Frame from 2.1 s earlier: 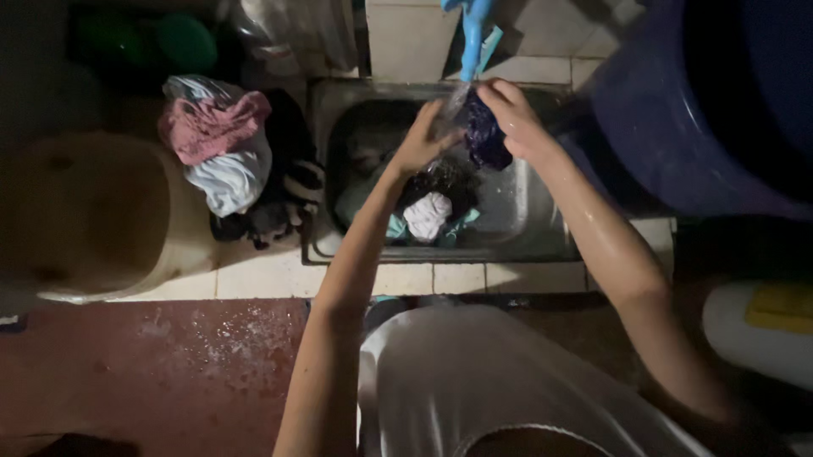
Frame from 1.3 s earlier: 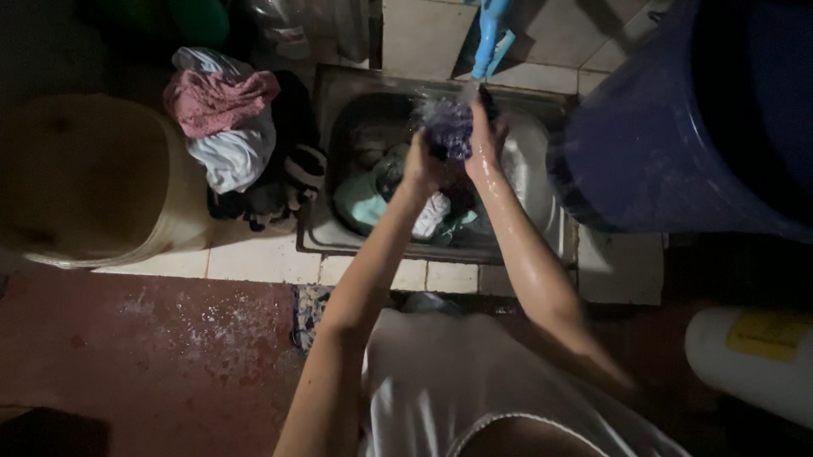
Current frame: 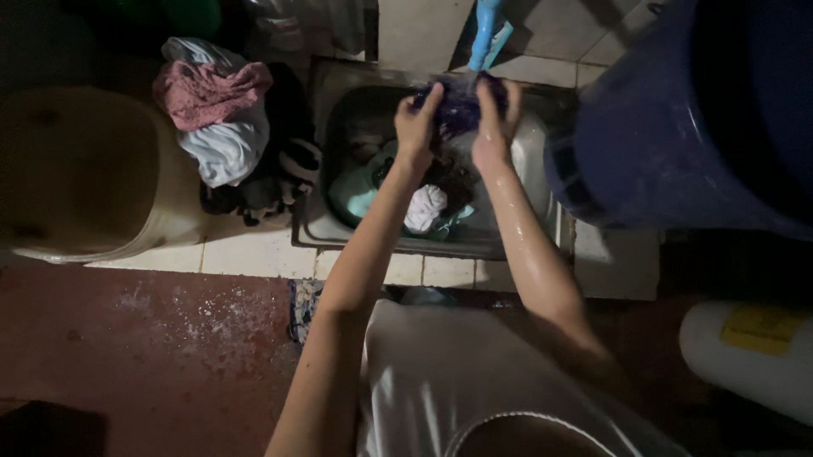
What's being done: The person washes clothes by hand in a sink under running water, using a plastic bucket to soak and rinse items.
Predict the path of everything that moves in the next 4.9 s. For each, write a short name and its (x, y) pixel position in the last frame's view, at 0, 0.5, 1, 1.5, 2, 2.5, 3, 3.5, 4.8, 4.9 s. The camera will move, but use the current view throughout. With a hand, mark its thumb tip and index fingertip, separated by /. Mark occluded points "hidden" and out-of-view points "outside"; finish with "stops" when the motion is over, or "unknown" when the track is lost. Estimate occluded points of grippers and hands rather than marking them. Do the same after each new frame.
purple patterned garment: (459, 105) (457, 114) (460, 118) (467, 108) (448, 119) (225, 91) (202, 87) (209, 90) stops
red and pale green garment: hidden hidden hidden hidden hidden hidden hidden (386, 144) (450, 142) (460, 141)
left hand: (436, 90)/(431, 94) (481, 106)/(474, 100) (460, 80)/(451, 83) (441, 84)/(475, 91) (438, 112)/(436, 117) (204, 50)/(176, 46) (192, 73)/(142, 67) (290, 78)/(285, 56) (467, 79)/(460, 81) (480, 85)/(478, 91)
right hand: (486, 87)/(490, 81) (469, 101)/(442, 98) (470, 94)/(442, 97) (467, 84)/(462, 82) (467, 88)/(458, 105) (232, 79)/(239, 55) (352, 126)/(355, 123) (404, 133)/(408, 120) (467, 88)/(456, 96) (481, 101)/(463, 95)

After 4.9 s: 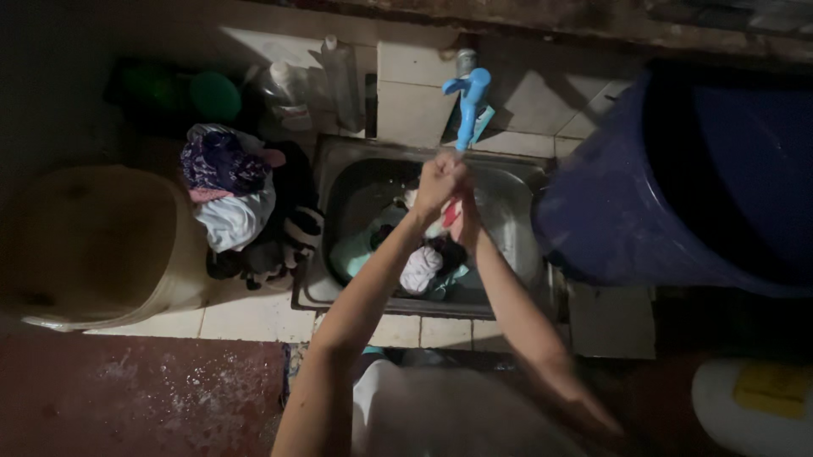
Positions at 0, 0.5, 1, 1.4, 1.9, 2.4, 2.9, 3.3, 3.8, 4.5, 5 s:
red and pale green garment: (447, 212) (445, 186) (417, 168) (301, 134) (208, 162) (234, 161) stops
black garment: (385, 237) (385, 237) (385, 237) (385, 237) (385, 237) (385, 237) (424, 238) (457, 191) (456, 192) (439, 196) (461, 184)
left hand: (461, 165)/(461, 170) (415, 178)/(449, 183) (412, 171)/(400, 180) (272, 117)/(263, 108) (170, 145)/(166, 150) (199, 139)/(184, 121) (430, 235)/(430, 214) (442, 175)/(443, 171) (434, 199)/(423, 161) (445, 172)/(435, 159) (461, 194)/(454, 173)
right hand: (464, 177)/(448, 171) (434, 179)/(440, 181) (413, 151)/(407, 173) (326, 110)/(308, 105) (220, 147)/(204, 115) (346, 204)/(351, 174) (432, 228)/(434, 226) (473, 165)/(482, 169) (485, 168)/(493, 173) (452, 175)/(437, 177) (473, 153)/(470, 154)

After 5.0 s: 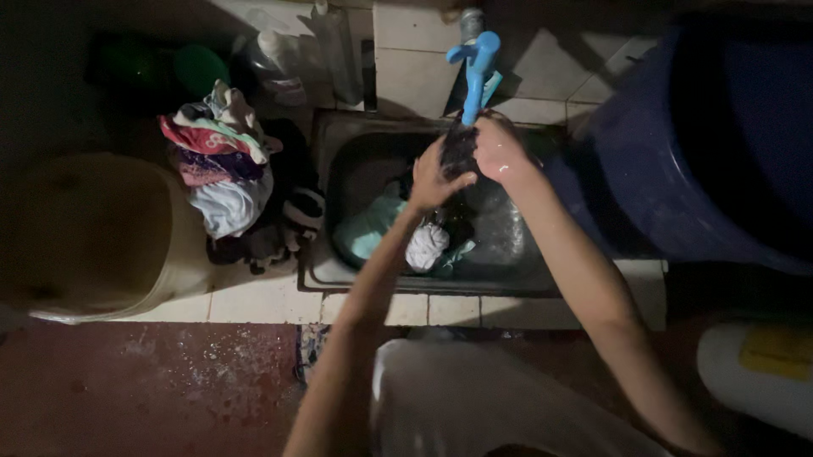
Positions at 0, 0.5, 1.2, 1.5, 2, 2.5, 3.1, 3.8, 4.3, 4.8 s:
black garment: (459, 151) (453, 154) (426, 171) (433, 186) (153, 105) (199, 152) (185, 161) stops
white garment: (427, 245) (427, 245) (427, 245) (427, 245) (427, 245) (427, 245) (435, 198) (431, 177) (434, 179) (464, 168)
left hand: (459, 162)/(452, 140) (445, 174)/(443, 149) (419, 158)/(417, 146) (436, 189)/(431, 166) (114, 86)/(102, 74) (183, 110)/(142, 98) (439, 193)/(437, 171) (419, 127)/(430, 127) (365, 133)/(367, 120) (456, 163)/(439, 139)
right hand: (471, 117)/(468, 119) (461, 165)/(431, 163) (448, 143)/(430, 145) (423, 198)/(408, 175) (199, 89)/(190, 91) (281, 143)/(296, 157) (456, 183)/(460, 179) (466, 186)/(471, 158) (480, 160)/(490, 157) (532, 99)/(523, 104)

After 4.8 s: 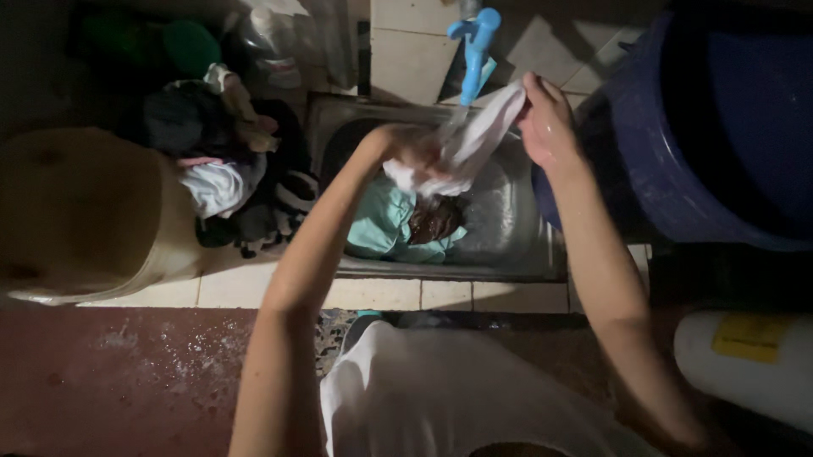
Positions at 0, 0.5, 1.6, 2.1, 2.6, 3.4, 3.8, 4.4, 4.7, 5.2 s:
white garment: (460, 150) (478, 135) (448, 153) (403, 186) (197, 84) (207, 119) (208, 120) (243, 159) stops
mint green drawstring shorts: (381, 218) (381, 218) (381, 218) (381, 218) (381, 218) (381, 218) (368, 215) (443, 142) (477, 128) (455, 129)
left hand: (454, 141)/(438, 118) (424, 121)/(437, 122) (440, 149)/(446, 113) (444, 224)/(448, 211) (126, 57)/(85, 56) (223, 87)/(181, 61) (187, 110)/(167, 76) (463, 170)/(452, 131) (434, 129)/(424, 117) (426, 172)/(428, 153)
right hand: (531, 78)/(522, 83) (557, 120)/(537, 115) (446, 122)/(427, 126) (380, 179)/(390, 179) (240, 100)/(240, 83) (310, 149)/(308, 150) (384, 226)/(385, 230) (469, 109)/(471, 109) (537, 117)/(535, 111) (475, 115)/(467, 115)

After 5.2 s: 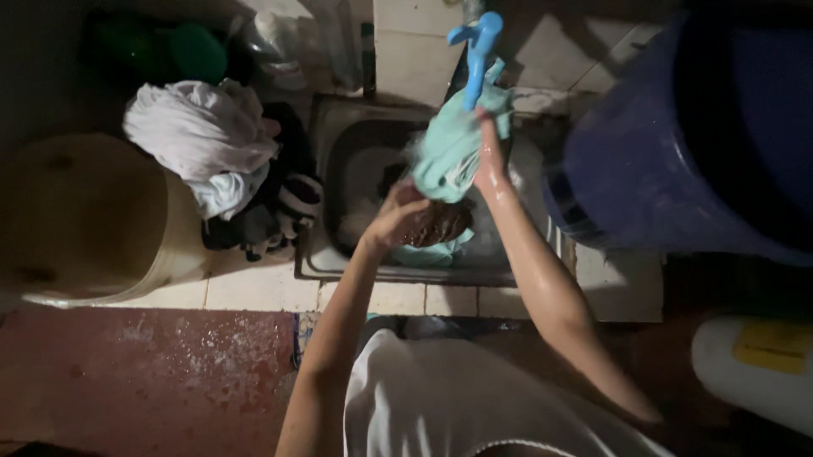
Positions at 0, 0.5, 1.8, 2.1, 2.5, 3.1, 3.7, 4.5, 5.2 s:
mint green drawstring shorts: (457, 143) (476, 149) (197, 133) (180, 128) stops
brown garment: (434, 220) (434, 220) (434, 220) (434, 220) (410, 223) (510, 131) (461, 136) (440, 184) (410, 169)
left hand: (429, 188)/(431, 167) (471, 152)/(466, 121) (181, 135)/(124, 117) (131, 106)/(87, 93) (395, 185)/(395, 181) (484, 187)/(467, 148) (468, 124)/(467, 111) (421, 155)/(442, 152) (381, 146)/(410, 141)
right hand: (481, 122)/(473, 122) (504, 132)/(481, 133) (250, 143)/(266, 136) (290, 124)/(291, 125) (414, 240)/(418, 235) (559, 87)/(562, 69) (429, 188)/(428, 169) (443, 216)/(446, 165) (434, 149)/(428, 139)

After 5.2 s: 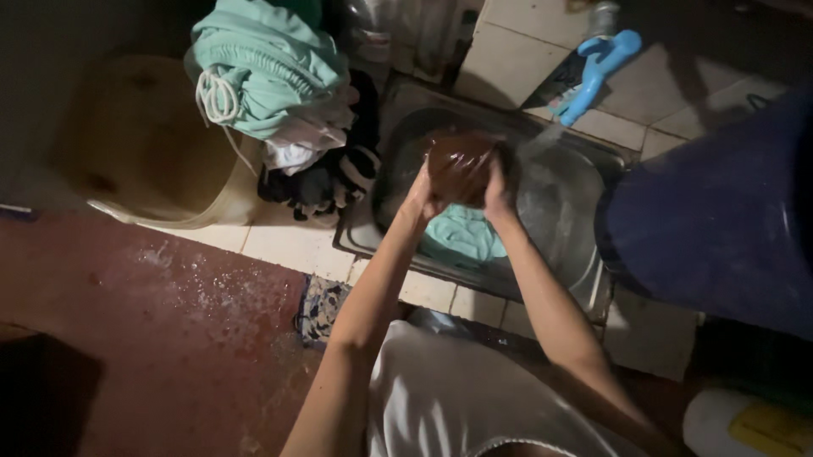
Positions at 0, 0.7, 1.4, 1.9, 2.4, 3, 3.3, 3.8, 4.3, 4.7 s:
brown garment: (461, 166) (473, 190) (309, 240) (318, 221) stops
pale cream garment: (391, 209) (391, 209) (391, 209) (413, 224) (518, 164) (535, 148) (496, 155) (539, 135) (525, 148) (509, 163)
left hand: (438, 136)/(468, 137) (473, 209)/(483, 175) (307, 227)/(266, 213) (407, 223)/(400, 205) (534, 141)/(546, 127) (513, 137)/(505, 137) (569, 149)/(565, 128) (544, 169)/(528, 128) (502, 148)/(518, 140) (479, 192)/(497, 189)
right hand: (491, 152)/(486, 139) (452, 158)/(443, 168) (324, 216)/(325, 223) (421, 220)/(424, 210) (533, 153)/(542, 152) (647, 119)/(641, 117) (551, 121)/(540, 118) (627, 68)/(606, 73) (565, 150)/(537, 149) (542, 139)/(560, 138)

